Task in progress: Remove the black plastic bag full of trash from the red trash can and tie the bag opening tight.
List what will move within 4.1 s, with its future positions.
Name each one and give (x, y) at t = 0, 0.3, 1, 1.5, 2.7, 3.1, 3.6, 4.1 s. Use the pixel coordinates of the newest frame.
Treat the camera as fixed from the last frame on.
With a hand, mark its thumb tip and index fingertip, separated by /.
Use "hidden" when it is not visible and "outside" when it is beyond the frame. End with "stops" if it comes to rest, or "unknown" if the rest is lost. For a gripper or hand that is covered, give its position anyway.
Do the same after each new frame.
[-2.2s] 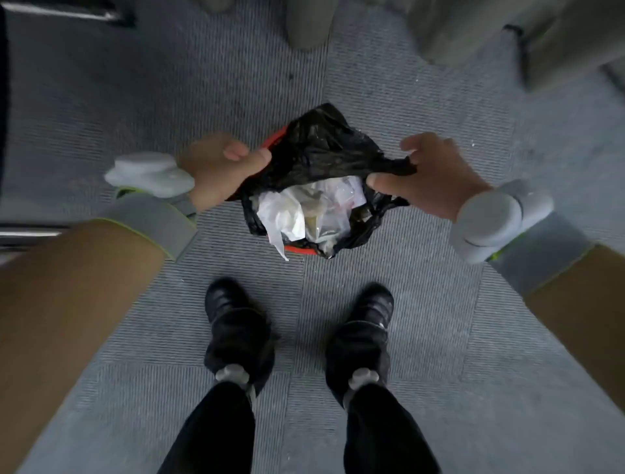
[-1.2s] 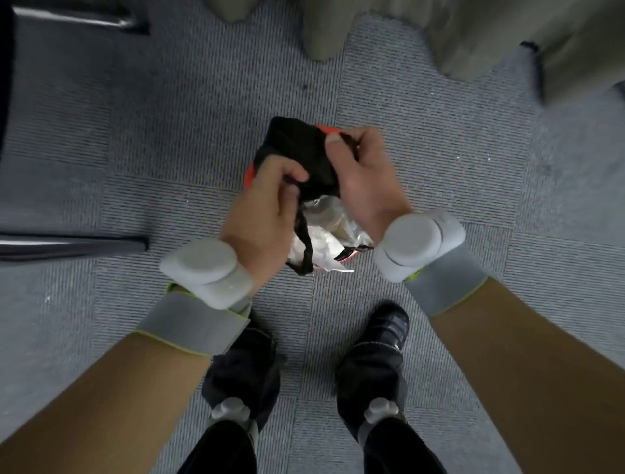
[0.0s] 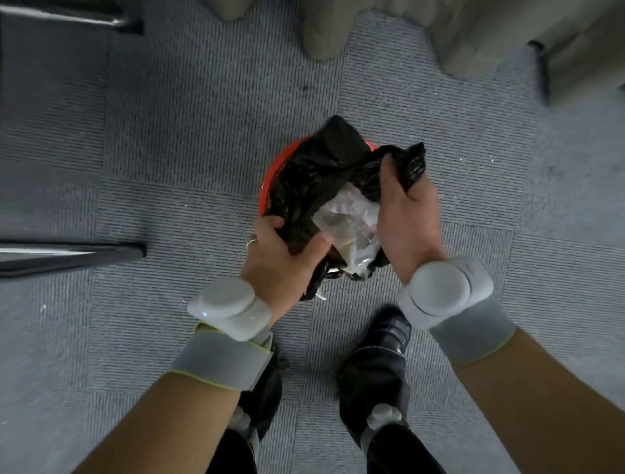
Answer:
black trash bag full of trash: (337, 200) (348, 191) (346, 185) (347, 187) (352, 194) (345, 182) (337, 197) (332, 191)
left hand: (331, 235)/(287, 221) (301, 208)/(302, 210) (279, 147)/(284, 165) (317, 186)/(316, 191) (318, 192)/(315, 187) (297, 192)/(300, 192) (331, 218)/(319, 221) (313, 201)/(306, 190)
right hand: (385, 153)/(371, 175) (388, 159)/(381, 129) (298, 196)/(312, 126) (303, 188)/(298, 196) (308, 159)/(297, 162) (308, 171)/(305, 176) (297, 184)/(294, 192) (303, 219)/(307, 177)

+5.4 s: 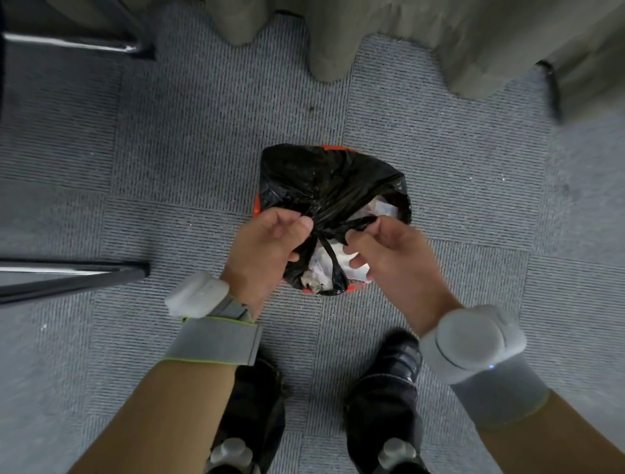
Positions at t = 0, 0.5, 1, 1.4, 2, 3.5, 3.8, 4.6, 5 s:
black trash bag full of trash: (332, 213) (321, 214) (342, 227) (354, 197) (363, 206) (354, 213) (357, 208) stops
left hand: (309, 218)/(311, 222) (307, 226)/(332, 207) (292, 194)/(296, 195) (306, 155)/(311, 166) (358, 222)/(346, 179) (340, 163)/(336, 134) (342, 180)/(344, 182) (341, 198)/(340, 186) (351, 187)/(349, 183)
right hand: (347, 233)/(355, 246) (325, 242)/(308, 172) (363, 172)/(365, 188) (357, 140)/(377, 90) (377, 208)/(363, 189) (349, 158)/(342, 198) (374, 145)/(350, 193) (358, 177)/(353, 191) (355, 169)/(350, 189)

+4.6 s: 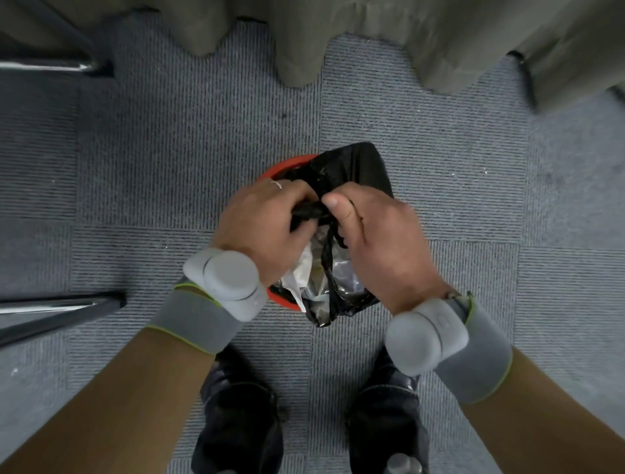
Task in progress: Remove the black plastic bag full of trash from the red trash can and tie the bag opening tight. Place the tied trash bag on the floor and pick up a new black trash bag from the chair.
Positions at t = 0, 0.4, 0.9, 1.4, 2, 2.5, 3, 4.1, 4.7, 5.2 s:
black trash bag full of trash: (334, 230) (333, 227) (337, 225) (339, 225) (331, 222) (323, 219) (324, 222) (393, 165) (502, 222) (508, 251)
left hand: (314, 213)/(312, 199) (321, 202)/(319, 198) (337, 219)/(312, 222) (319, 212)/(314, 204) (322, 219)/(319, 207) (301, 211)/(287, 207) (318, 220)/(299, 214) (302, 66)/(305, 109) (507, 235)/(484, 229) (474, 233)/(460, 236)
right hand: (328, 191)/(326, 204) (325, 181)/(323, 202) (323, 169)/(318, 212) (346, 163)/(328, 204) (338, 176)/(320, 210) (340, 217)/(327, 232) (310, 270)/(321, 204) outside (581, 240)/(585, 237) (557, 286)/(572, 300)

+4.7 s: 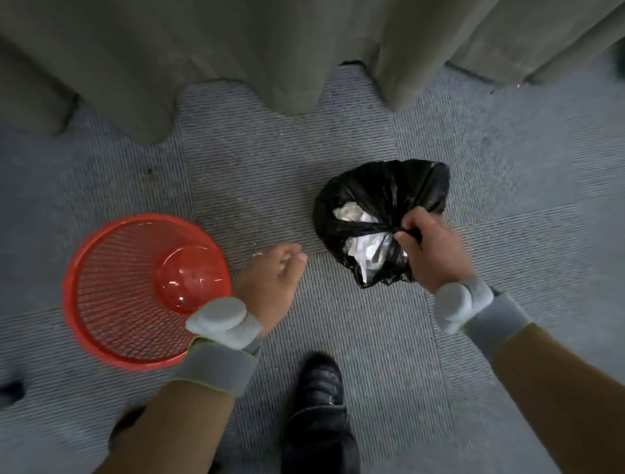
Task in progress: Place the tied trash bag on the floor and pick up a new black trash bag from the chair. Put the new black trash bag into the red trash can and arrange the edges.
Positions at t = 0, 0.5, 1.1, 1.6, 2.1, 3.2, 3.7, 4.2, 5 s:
black trash bag full of trash: (381, 220) (392, 244) hidden hidden hidden (395, 245) stops
empty black trash bag: hidden hidden hidden hidden hidden (91, 322) (110, 284) (136, 281) (128, 303)
left hand: (307, 253)/(304, 247) (253, 265)/(259, 266) unknown
right hand: (398, 234)/(402, 231) (408, 279)/(428, 288) outside unknown

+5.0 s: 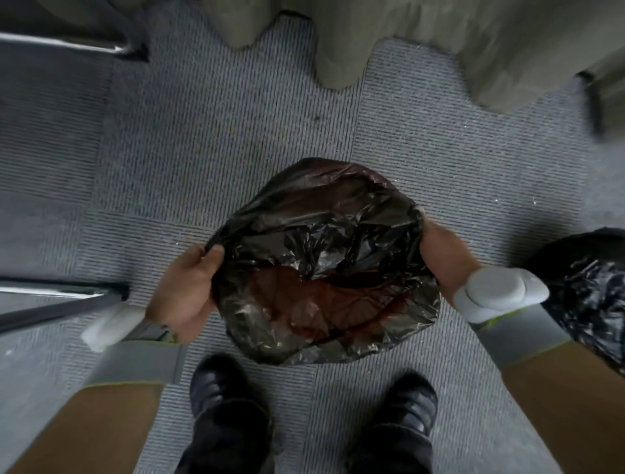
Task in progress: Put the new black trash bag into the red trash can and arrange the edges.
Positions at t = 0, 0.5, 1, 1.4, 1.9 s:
empty black trash bag: (324, 262) (323, 245) (314, 256) stops
left hand: (222, 246)/(238, 251) (245, 207)/(267, 222) (224, 209)/(228, 218) (238, 291)/(253, 299) (236, 300)/(227, 279)
right hand: (408, 212)/(401, 229) (420, 166)/(410, 178) (393, 204)/(381, 221) (418, 246)/(393, 260) (411, 279)/(399, 270)

